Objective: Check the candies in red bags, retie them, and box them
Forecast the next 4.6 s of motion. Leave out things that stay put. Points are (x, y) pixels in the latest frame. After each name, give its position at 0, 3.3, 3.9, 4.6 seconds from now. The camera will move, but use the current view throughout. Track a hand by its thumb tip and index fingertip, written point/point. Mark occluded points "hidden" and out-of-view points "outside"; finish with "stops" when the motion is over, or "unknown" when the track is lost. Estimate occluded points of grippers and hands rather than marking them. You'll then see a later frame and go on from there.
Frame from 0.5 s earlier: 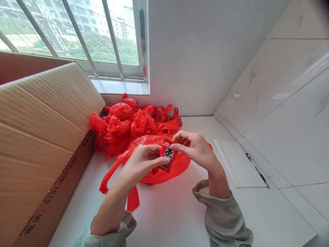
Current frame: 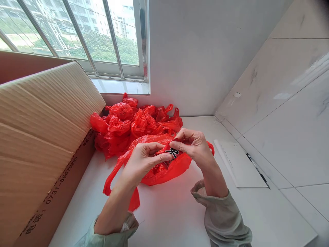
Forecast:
dark red candy packet with flower print: hidden (160, 150) (171, 149) (169, 156)
left hand: (174, 155)/(172, 154) (160, 160)/(158, 152) (172, 157)/(166, 164) (170, 152)/(168, 156)
right hand: (169, 145)/(177, 148) (160, 152)/(165, 147) (170, 155)/(170, 147) (171, 149)/(172, 149)

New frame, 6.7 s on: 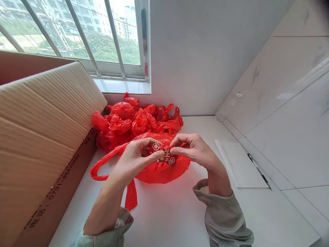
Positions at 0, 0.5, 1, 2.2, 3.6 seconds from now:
dark red candy packet with flower print: (163, 153) (161, 148) (162, 144) (161, 151) (153, 166)
left hand: (166, 152)/(162, 153) (166, 145)/(159, 147) (165, 148)/(163, 144) (137, 146)/(135, 148) (145, 150)/(142, 155)
right hand: (170, 150)/(171, 152) (165, 145)/(167, 146) (167, 144)/(168, 143) (166, 153)/(168, 155) (149, 157)/(149, 155)

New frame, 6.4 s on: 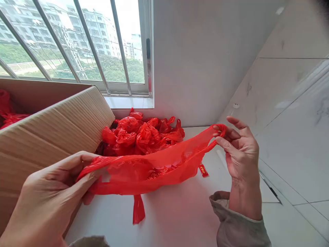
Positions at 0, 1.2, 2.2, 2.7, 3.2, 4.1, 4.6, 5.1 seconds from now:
red plastic bag of candies: (159, 172) (176, 175) (166, 169) (171, 171) (176, 173) (166, 185) (166, 187) (161, 186)
left hand: (109, 163)/(101, 159) (158, 197)/(168, 161) (134, 137)/(140, 153) (155, 201)/(160, 151) (179, 172)/(178, 184) (176, 176)/(167, 188) (168, 152)/(167, 185) (170, 158)/(174, 158)
right hand: (217, 137)/(225, 120) (223, 140)/(221, 137) (195, 141)/(198, 151) (194, 136)/(194, 142) (185, 137)/(188, 142) (163, 175)/(159, 171) (176, 162)/(168, 153) (177, 170)/(170, 178)

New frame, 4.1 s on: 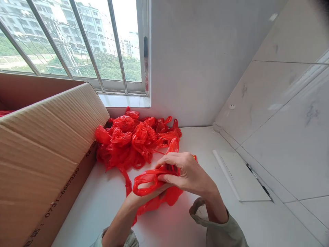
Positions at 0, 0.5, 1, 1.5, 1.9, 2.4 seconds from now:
red plastic bag of candies: (162, 187) (162, 189) (157, 188) (154, 186) (163, 176) (165, 175)
left hand: (173, 177)/(163, 190) (164, 153)/(163, 187) (167, 158)/(170, 159) (170, 173)/(169, 159) (160, 164)/(160, 161) (161, 162)/(158, 161)
right hand: (159, 177)/(155, 173) (173, 163)/(164, 154) (174, 171)/(166, 180) (170, 156)/(162, 145) (164, 165)/(157, 155) (164, 165)/(172, 166)

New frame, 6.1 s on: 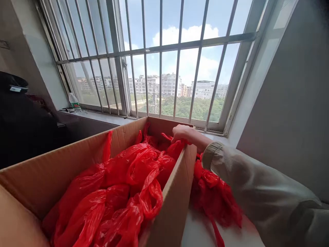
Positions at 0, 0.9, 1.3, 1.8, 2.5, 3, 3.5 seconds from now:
red plastic bag of candies: (212, 187) (225, 177) (245, 222) (266, 245) (258, 227) (263, 231) (273, 222)

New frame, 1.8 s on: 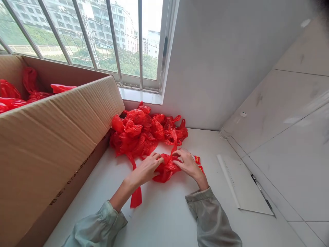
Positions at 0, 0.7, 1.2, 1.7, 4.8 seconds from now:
red plastic bag of candies: (166, 167) (161, 160) (161, 161) (164, 154) (152, 172)
left hand: (156, 170)/(164, 168) (147, 152)/(144, 154) (153, 159)/(157, 153) (142, 138)/(143, 139) (158, 166)/(155, 169)
right hand: (174, 160)/(171, 158) (184, 158)/(181, 159) (170, 160)/(168, 149) (193, 146)/(195, 144) (163, 164)/(165, 171)

